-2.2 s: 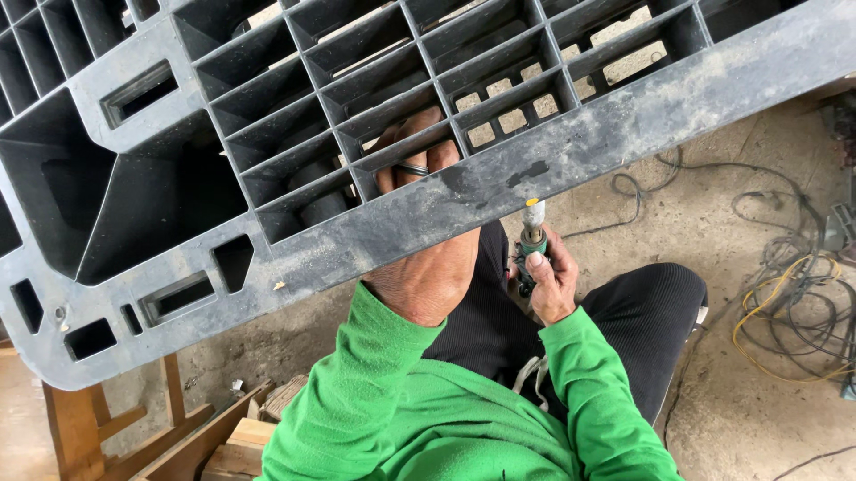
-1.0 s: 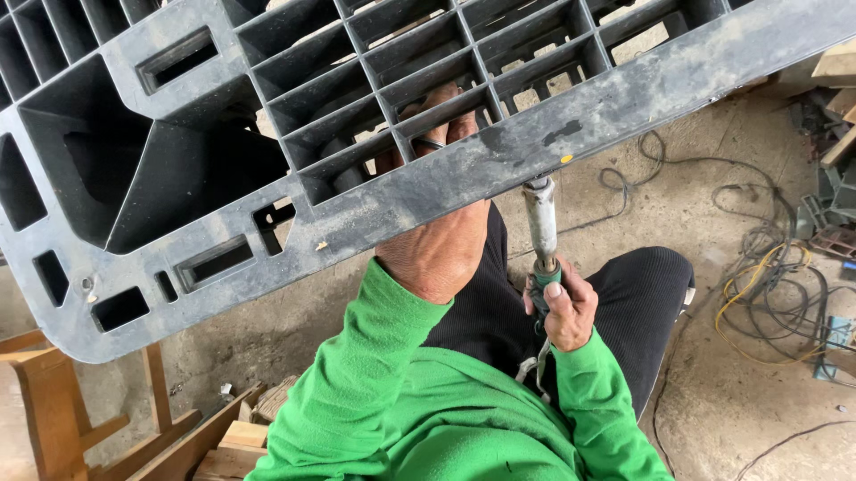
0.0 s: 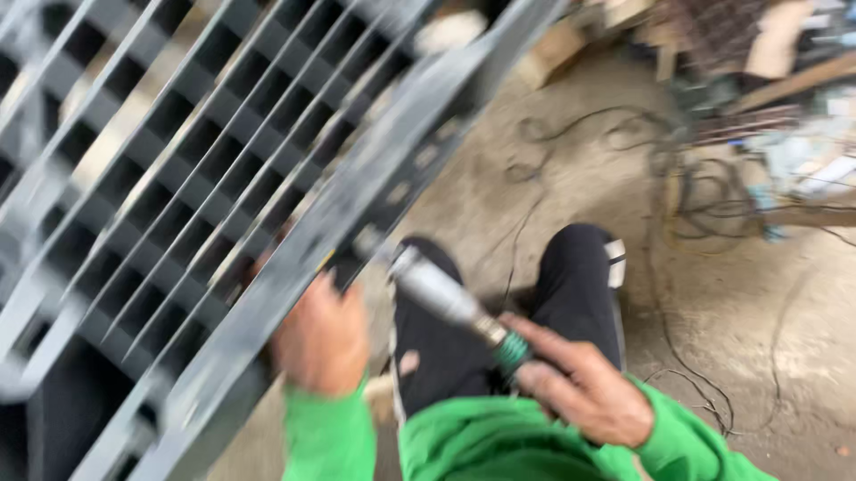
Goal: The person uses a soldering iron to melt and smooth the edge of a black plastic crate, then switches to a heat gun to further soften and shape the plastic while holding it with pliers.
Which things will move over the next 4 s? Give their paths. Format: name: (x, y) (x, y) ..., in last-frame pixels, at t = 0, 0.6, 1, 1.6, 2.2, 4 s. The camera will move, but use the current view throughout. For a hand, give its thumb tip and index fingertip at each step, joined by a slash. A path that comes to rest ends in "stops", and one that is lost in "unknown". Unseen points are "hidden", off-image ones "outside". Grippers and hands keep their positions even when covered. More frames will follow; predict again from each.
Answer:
soldering iron with green and black handle: (490, 331) hidden hidden hidden hidden outside
left hand: (360, 282)/(313, 247) (724, 275)/(650, 190) unknown
right hand: (526, 370)/(502, 316) outside outside outside outside outside

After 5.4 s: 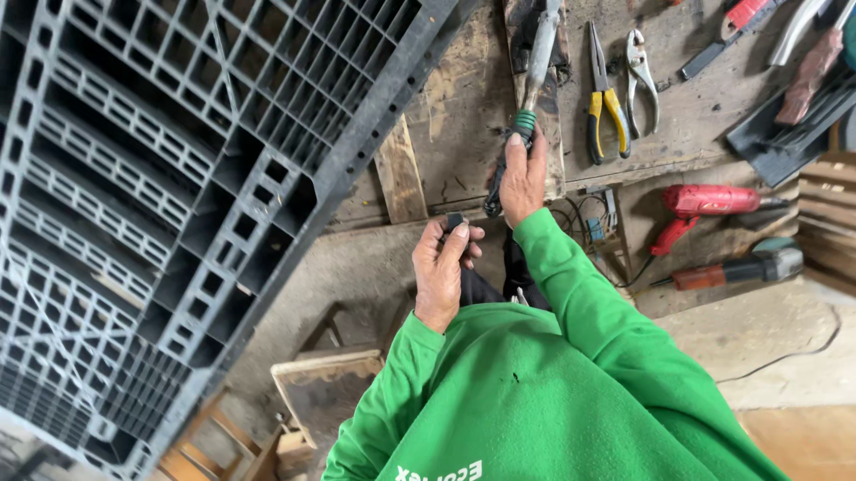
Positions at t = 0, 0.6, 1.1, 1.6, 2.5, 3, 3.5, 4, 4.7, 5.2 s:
soldering iron with green and black handle: (530, 102) (425, 126) stops
small black plastic piece: (456, 223) (452, 193) (472, 184) (471, 182) (524, 168) (638, 161) (626, 183) (607, 216) (537, 226) (416, 261)
yellow-handled long-nose pliers: (603, 99) (603, 99) (540, 112) (522, 256) (544, 258) (607, 253) (601, 244) (586, 265) (499, 301) (414, 356)
red heat gun: (709, 200) (709, 200) (709, 200) (709, 200) (709, 200) (709, 200) (709, 200) (743, 133) (646, 290) outside
left hand: (462, 227)/(466, 226) (454, 196)/(459, 186) (465, 191)/(471, 185) (467, 185)/(469, 188) (511, 221)/(512, 213) (579, 300)/(564, 224) (586, 270)/(576, 255) (574, 293)/(563, 285) (505, 312)/(489, 302) (442, 354)/(429, 346)
right hand: (513, 142)/(519, 125) (512, 128)/(540, 123) (540, 142)/(561, 128) (527, 282)/(523, 259) (538, 279)/(540, 273) (593, 269)/(573, 252) (657, 223)/(666, 212) (673, 181)/(696, 164) (645, 283)/(672, 260) (541, 413)/(541, 385)

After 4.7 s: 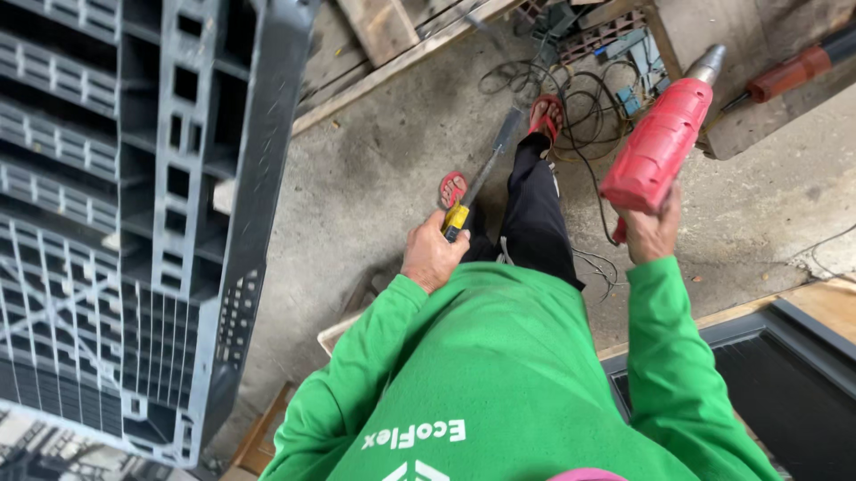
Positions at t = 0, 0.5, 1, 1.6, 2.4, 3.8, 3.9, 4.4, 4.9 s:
small black plastic piece: (507, 128) (363, 165) (301, 253) (275, 323) (264, 341) (269, 324) (270, 323) (272, 315) (265, 314)
yellow-handled long-nose pliers: (461, 208) (379, 254) (354, 322) (341, 370) (333, 378) (334, 362) (332, 364) (332, 358) (328, 358)
red heat gun: (658, 142) (527, 213) (457, 229) (398, 284) (378, 257) (377, 260) (377, 262) (384, 265) (385, 267)
left hand: (467, 230)/(450, 220) (394, 279)/(380, 271) (372, 336)/(352, 329) (355, 374)/(344, 376) (341, 376)/(334, 378) (348, 365)/(338, 370) stops
right hand: (620, 197)/(650, 171) (508, 327)/(507, 300) (423, 382)/(425, 322) (367, 432)/(364, 381) (367, 389)/(356, 352) (364, 383)/(359, 363) (363, 389)/(361, 367) (366, 398)/(374, 374) (369, 397)/(375, 375)

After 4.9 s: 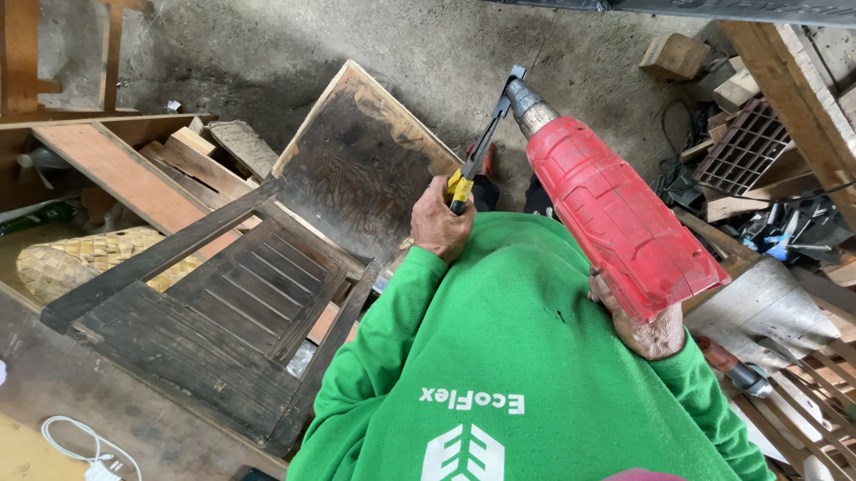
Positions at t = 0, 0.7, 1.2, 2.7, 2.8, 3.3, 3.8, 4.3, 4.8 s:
small black plastic piece: (510, 88) (544, 78) (594, 64) (585, 68) (583, 66) (586, 66) (585, 64) (579, 81) (580, 86)
yellow-handled long-nose pliers: (465, 176) (493, 177) (538, 173) (539, 180) (540, 179) (541, 173) (541, 173) (537, 179) (535, 179)
red heat gun: (618, 211) (670, 214) (729, 220) (705, 229) (706, 225) (694, 218) (696, 220) (708, 224) (718, 226)
left hand: (470, 197)/(454, 187) (499, 196)/(479, 182) (545, 191)/(528, 180) (552, 192)/(535, 181) (551, 192)/(534, 179) (552, 190)/(535, 173) (549, 189)/(533, 173) (547, 190)/(532, 174) (542, 191)/(527, 174)
right hand: (598, 274)/(598, 265) (648, 276)/(642, 262) (705, 283)/(692, 259) (700, 283)/(704, 242) (700, 283)/(706, 241) (713, 270)/(705, 223) (750, 256)/(707, 220) (745, 263)/(714, 222) (745, 267)/(717, 225)

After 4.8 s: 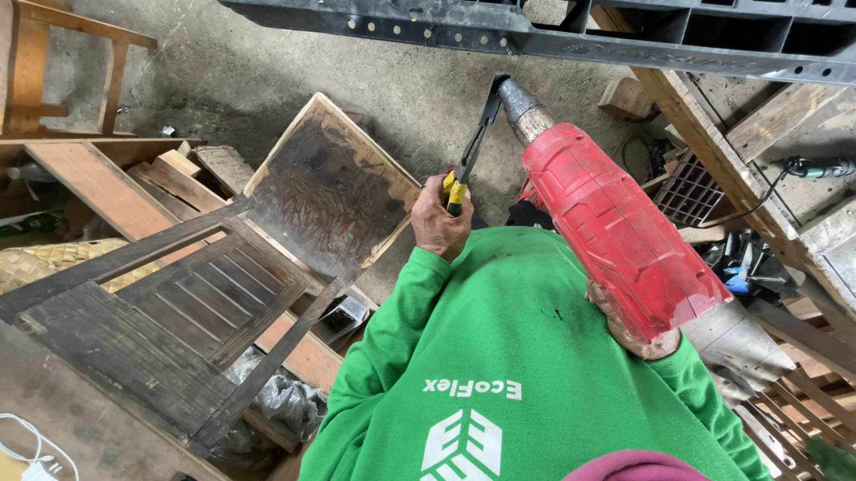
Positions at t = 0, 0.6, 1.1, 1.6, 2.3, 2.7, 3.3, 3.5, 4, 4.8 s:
small black plastic piece: (494, 98) (500, 95) (500, 97) (498, 95) (509, 87) stops
left hand: (466, 193)/(452, 177) (471, 193)/(456, 178) (470, 192)/(455, 176) (468, 190)/(452, 173) (475, 187)/(458, 172) (474, 187)/(459, 172) (475, 187)/(459, 170) (476, 186)/(460, 168) (480, 180)/(468, 170) (481, 180)/(469, 169)
right hand: (637, 262)/(620, 226) (631, 268)/(616, 231) (630, 268)/(617, 231) (628, 267)/(615, 231) (623, 269)/(613, 232) (623, 272)/(614, 235) (621, 270)/(613, 234) (619, 275)/(612, 239) (614, 284)/(612, 248) (615, 285)/(614, 250)

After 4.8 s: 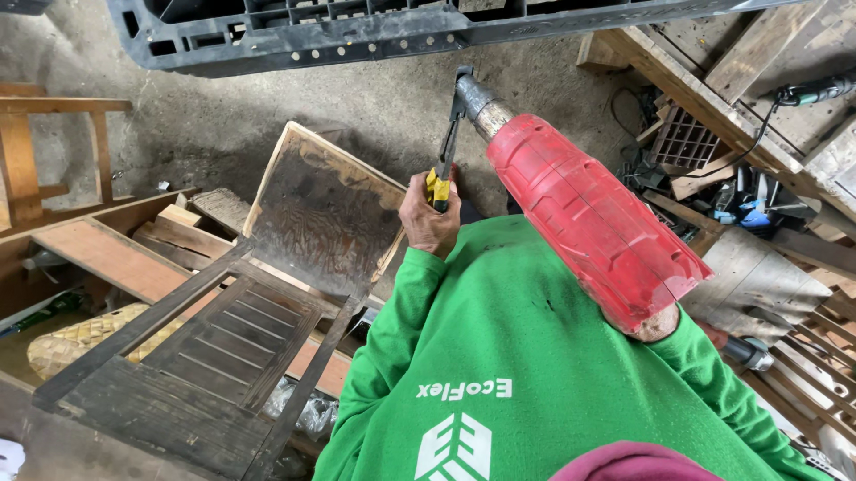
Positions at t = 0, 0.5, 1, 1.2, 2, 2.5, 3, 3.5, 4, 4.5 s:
small black plastic piece: (460, 88) (462, 91) (462, 90) (462, 88) (467, 88) (467, 89) (478, 88) (475, 87) (463, 92) (481, 85)
red heat gun: (591, 216) (593, 216) (593, 213) (592, 216) (598, 216) (600, 210) (607, 202) (606, 201) hidden hidden

